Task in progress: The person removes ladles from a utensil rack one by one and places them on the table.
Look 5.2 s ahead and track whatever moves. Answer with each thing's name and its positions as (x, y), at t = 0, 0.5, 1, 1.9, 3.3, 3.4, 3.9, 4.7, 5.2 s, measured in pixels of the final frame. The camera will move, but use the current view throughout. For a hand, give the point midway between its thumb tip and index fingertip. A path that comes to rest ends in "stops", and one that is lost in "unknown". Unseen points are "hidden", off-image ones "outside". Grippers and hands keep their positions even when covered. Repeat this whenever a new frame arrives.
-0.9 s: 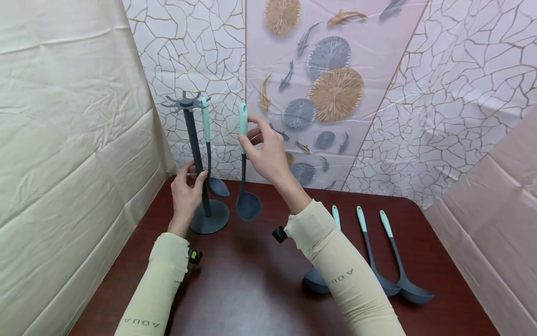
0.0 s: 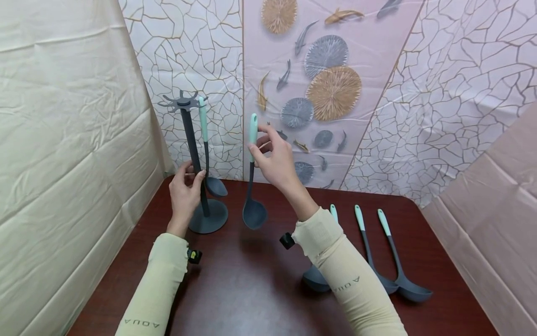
gray ladle with mint handle: (252, 172) (255, 175) (260, 178) (264, 189) (272, 213) (273, 214) (276, 217) (279, 224) (281, 228)
right hand: (256, 137) (260, 139) (265, 143) (269, 153) (275, 174) (276, 175) (280, 179) (283, 186) (284, 191)

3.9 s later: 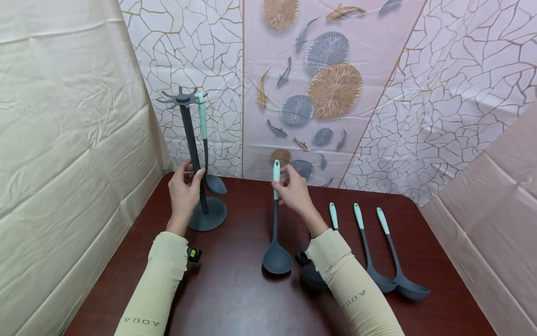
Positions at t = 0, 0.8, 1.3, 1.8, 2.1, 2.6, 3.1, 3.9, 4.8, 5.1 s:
gray ladle with mint handle: (276, 216) (278, 222) (279, 226) (281, 230) (280, 231) (282, 234) (282, 235) (284, 238) (284, 239) (284, 245)
right hand: (280, 177) (283, 184) (283, 189) (283, 193) (284, 195) (286, 199) (287, 200) (286, 208) (288, 205) (290, 203)

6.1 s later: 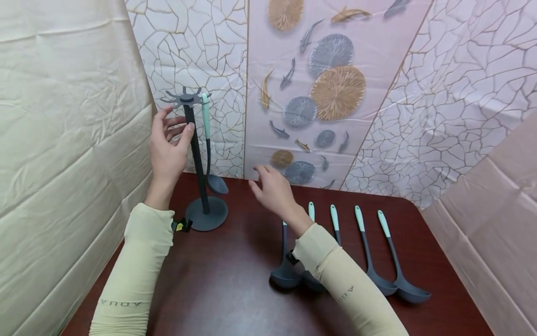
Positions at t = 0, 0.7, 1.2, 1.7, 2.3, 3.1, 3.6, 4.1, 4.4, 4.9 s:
gray ladle with mint handle: (208, 147) (208, 147) (210, 147) (218, 154) (220, 151) (228, 149) (228, 151) (231, 153) (235, 153) (243, 155)
left hand: (190, 117) (202, 107) (202, 109) (202, 110) (202, 110) (203, 110) (203, 110) (202, 110) (202, 112) (191, 117)
right hand: (256, 175) (221, 121) (212, 120) (215, 120) (218, 118) (227, 115) (227, 117) (230, 119) (234, 119) (243, 119)

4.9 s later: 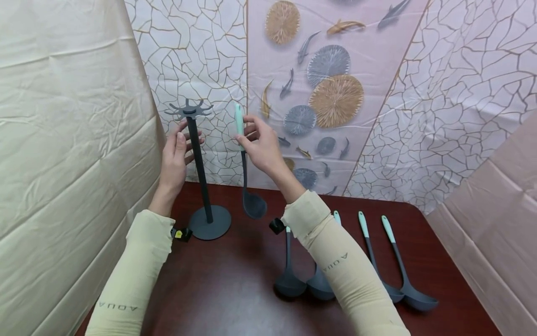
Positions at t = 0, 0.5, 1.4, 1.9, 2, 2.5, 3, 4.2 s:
gray ladle with mint handle: (244, 162) (248, 172) (256, 193) (258, 208) (258, 210) (257, 223) (258, 229) (258, 244)
left hand: (193, 127) (194, 135) (197, 147) (194, 149) (194, 150) (190, 151) (191, 153) (189, 156)
right hand: (244, 128) (252, 133) (262, 154) (263, 169) (264, 172) (263, 185) (264, 193) (262, 210)

